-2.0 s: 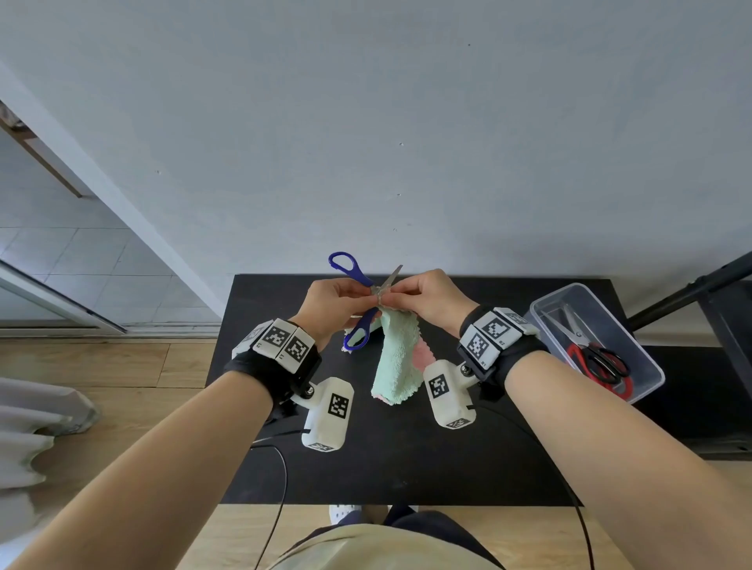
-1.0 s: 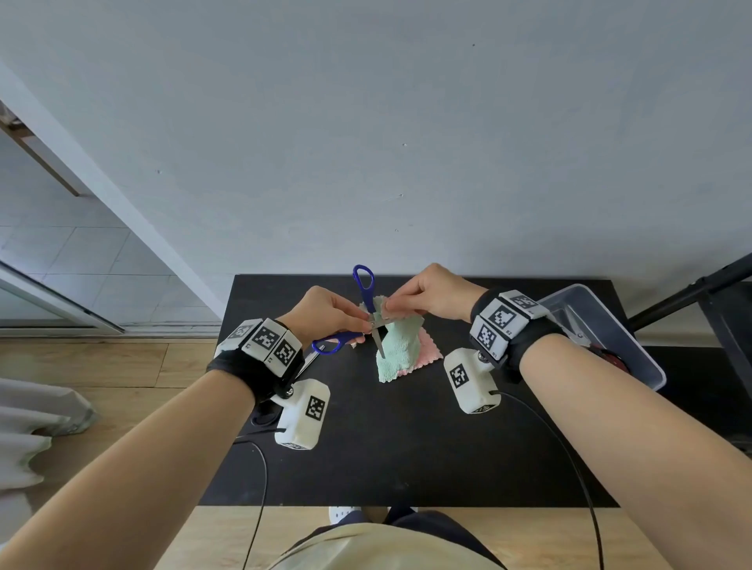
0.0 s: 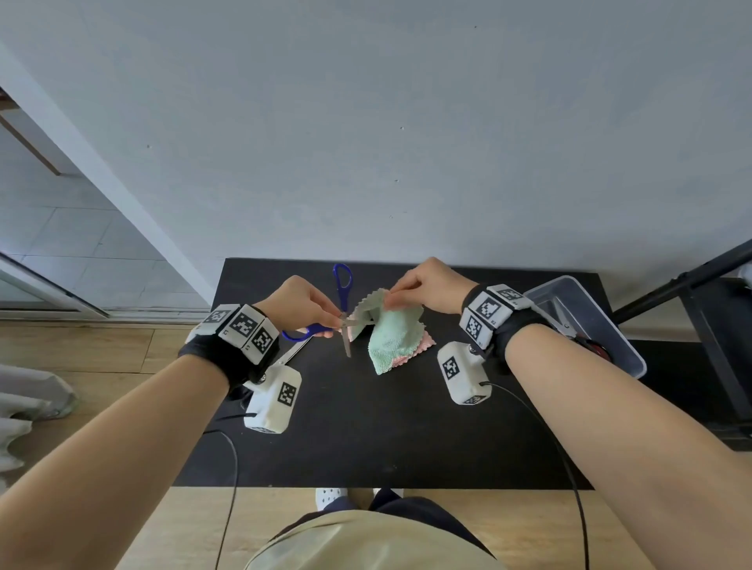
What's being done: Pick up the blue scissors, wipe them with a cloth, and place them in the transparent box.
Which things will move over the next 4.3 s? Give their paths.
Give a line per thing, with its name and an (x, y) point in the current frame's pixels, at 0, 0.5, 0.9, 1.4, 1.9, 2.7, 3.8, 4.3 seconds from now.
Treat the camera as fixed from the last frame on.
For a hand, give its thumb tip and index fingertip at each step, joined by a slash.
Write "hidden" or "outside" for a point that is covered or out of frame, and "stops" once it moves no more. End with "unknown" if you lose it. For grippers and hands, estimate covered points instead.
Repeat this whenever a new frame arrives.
blue scissors: (340, 316) (359, 310) (344, 307) (317, 284) (328, 262) (373, 260) (481, 285) (581, 336)
pink and green cloth: (395, 333) (394, 343) (391, 340) (385, 341) (376, 337) stops
left hand: (336, 326)/(337, 326) (359, 318)/(357, 318) (338, 315)/(340, 316) (322, 289)/(324, 286) (333, 266)/(337, 265) (347, 268)/(364, 270) (468, 302)/(467, 308) (518, 344)/(517, 350)
right hand: (384, 302)/(383, 301) (362, 320)/(369, 318) (379, 314)/(383, 311) (363, 318)/(369, 314) (334, 301)/(333, 299) (376, 283)/(372, 281) (477, 310)/(477, 297) (578, 347)/(577, 339)

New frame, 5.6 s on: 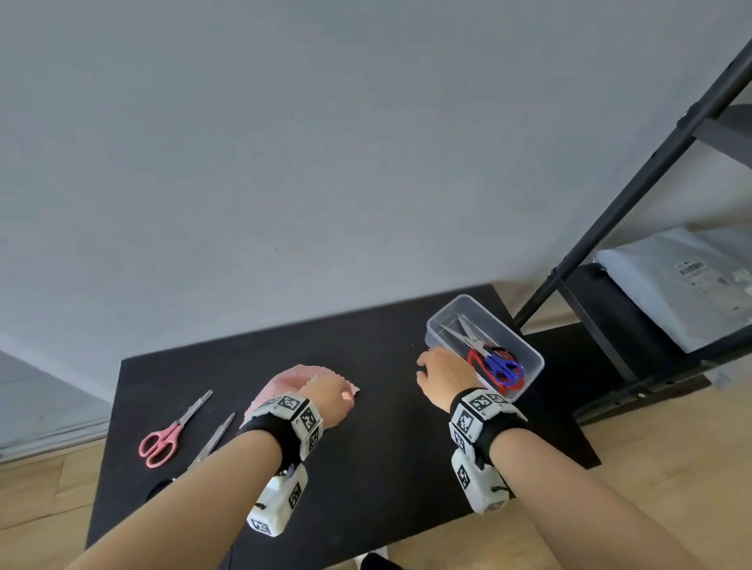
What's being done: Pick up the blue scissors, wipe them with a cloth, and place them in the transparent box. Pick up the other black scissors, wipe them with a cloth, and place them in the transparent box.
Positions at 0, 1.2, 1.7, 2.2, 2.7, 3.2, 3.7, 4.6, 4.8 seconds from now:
pink and green cloth: (291, 385) (291, 385) (291, 385) (291, 385) (291, 385) (291, 385) (291, 385) (308, 410) (308, 411)
black scissors: (196, 461) (196, 461) (197, 471) (203, 431) (207, 410) (237, 379) (257, 374) (271, 386) (274, 387)
left hand: (344, 392)/(356, 404) (133, 505)/(157, 483) (149, 507)/(156, 495) (171, 462)/(178, 444) (168, 442)/(180, 425) (183, 381)/(191, 374) (247, 373)/(261, 370) (271, 381)/(278, 381) (274, 385)/(280, 385)
right hand: (419, 366)/(419, 363) (187, 493)/(196, 486) (178, 496)/(194, 485) (190, 461)/(197, 448) (194, 442)/(201, 445) (235, 416)/(235, 410) (264, 402)/(265, 390) (343, 389)/(353, 378) (345, 389)/(355, 386)

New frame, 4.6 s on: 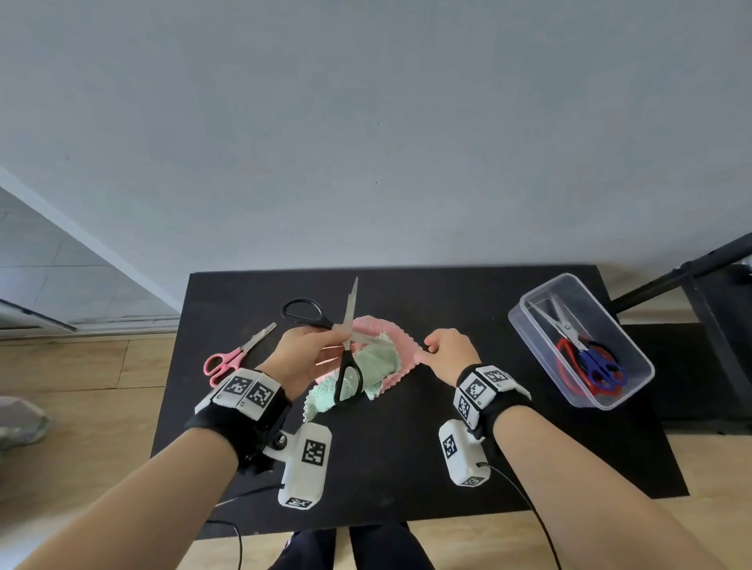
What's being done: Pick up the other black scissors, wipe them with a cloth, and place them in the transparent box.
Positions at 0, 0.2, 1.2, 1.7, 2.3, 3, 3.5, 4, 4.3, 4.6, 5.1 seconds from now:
pink and green cloth: (370, 362) (368, 362) (401, 360) (403, 379) (403, 376) (407, 364) (402, 373) (403, 367) (387, 359) (385, 356) (384, 336)
black scissors: (344, 335) (348, 336) (362, 327) (377, 322) (383, 313) (359, 310) (373, 314) (333, 300) (355, 294) (369, 295) (351, 300)
left hand: (349, 332)/(354, 332) (352, 337)/(357, 337) (372, 322)/(367, 328) (384, 321)/(379, 320) (389, 311)/(392, 316) (363, 306)/(365, 308) (382, 310)/(379, 317) (335, 294)/(338, 299) (358, 291)/(360, 293) (371, 293)/(379, 293) (350, 297)/(354, 297)
right hand: (416, 352)/(425, 341) (415, 351)/(424, 349) (444, 301)/(445, 309) (399, 314)/(402, 327) (390, 317)/(393, 325) (418, 300)/(414, 302) (385, 320)/(384, 320) (408, 309)/(405, 308) (392, 293)/(384, 292) (378, 293)/(372, 290) (419, 283)/(411, 295)

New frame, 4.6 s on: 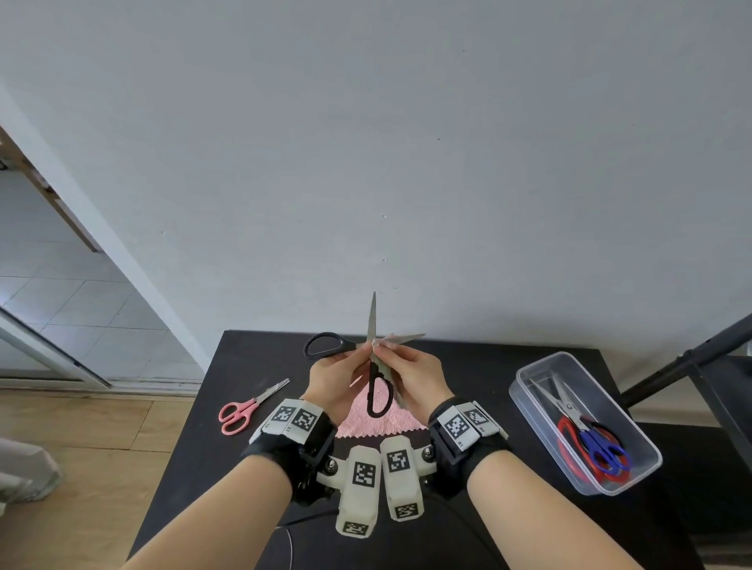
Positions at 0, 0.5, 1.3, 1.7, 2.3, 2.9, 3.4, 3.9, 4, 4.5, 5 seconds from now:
pink and green cloth: (381, 410) (382, 393) (372, 396) (393, 381) (397, 388) (403, 399) (402, 397) (411, 390) (409, 392) (403, 406) (411, 404)
black scissors: (369, 349) (353, 353) (367, 346) (337, 346) (351, 375) (360, 378) (360, 378) (349, 382) (354, 383) (366, 379) (373, 379)
left hand: (370, 347)/(377, 348) (352, 349)/(356, 351) (366, 342)/(369, 344) (338, 341)/(344, 344) (358, 376)/(356, 380) (364, 381)/(361, 387) (368, 376)/(364, 383) (355, 384)/(353, 389) (360, 385)/(358, 386) (367, 383)/(365, 387) (371, 383)/(371, 382)
right hand: (376, 346)/(371, 345) (413, 342)/(407, 353) (383, 345)/(377, 344) (427, 330)/(422, 332) (371, 362)/(368, 363) (372, 386)/(380, 384) (373, 366)/(387, 375) (399, 349)/(412, 357) (389, 355)/(402, 364) (373, 385)/(379, 382) (397, 379)/(400, 382)

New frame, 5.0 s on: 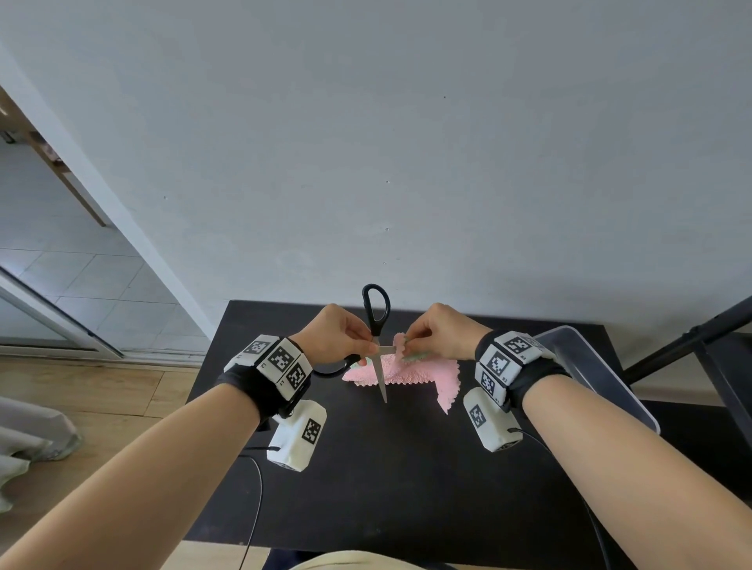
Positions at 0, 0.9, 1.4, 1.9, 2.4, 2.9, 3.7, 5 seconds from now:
pink and green cloth: (411, 370) (395, 372) (416, 365) (378, 363) (373, 359) (373, 352) (389, 367) (400, 372)
black scissors: (374, 346) (363, 339) (320, 343) (350, 317) (356, 319) (349, 326) (345, 320) (321, 307)
left hand: (372, 349)/(372, 348) (366, 341)/(364, 344) (328, 343)/(324, 346) (353, 315)/(351, 319) (364, 320)/(359, 324) (355, 329)/(350, 333) (350, 315)/(349, 323) (332, 316)/(335, 310)
right hand: (398, 346)/(401, 349) (365, 349)/(376, 347) (427, 335)/(441, 346) (378, 318)/(373, 315) (369, 309)/(366, 311) (386, 301)/(382, 305) (362, 327)/(358, 333) (413, 331)/(410, 333)

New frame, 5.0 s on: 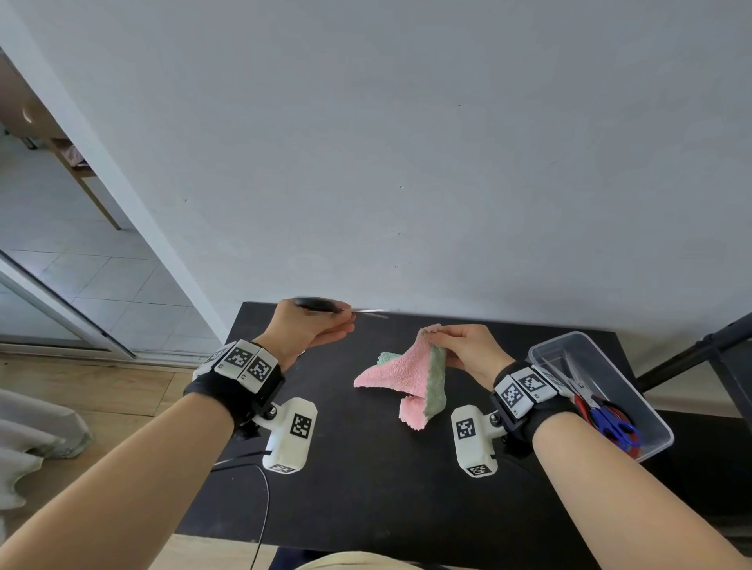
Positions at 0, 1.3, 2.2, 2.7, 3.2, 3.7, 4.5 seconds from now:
pink and green cloth: (411, 374) (383, 377) (391, 373) (395, 370) (417, 367) (391, 364) (394, 375)
black scissors: (335, 308) (362, 326) (368, 321) (364, 321) (334, 308) (369, 315) (357, 315)
left hand: (345, 317)/(348, 311) (367, 335)/(363, 322) (375, 327)/(369, 319) (365, 322)/(359, 320) (335, 309)/(330, 307) (373, 318)/(364, 315) (357, 316)/(352, 313)
right hand: (425, 333)/(421, 336) (370, 338)/(365, 337) (369, 334)/(371, 339) (378, 332)/(378, 333) (430, 327)/(426, 323) (376, 320)/(374, 316) (393, 337)/(392, 332)

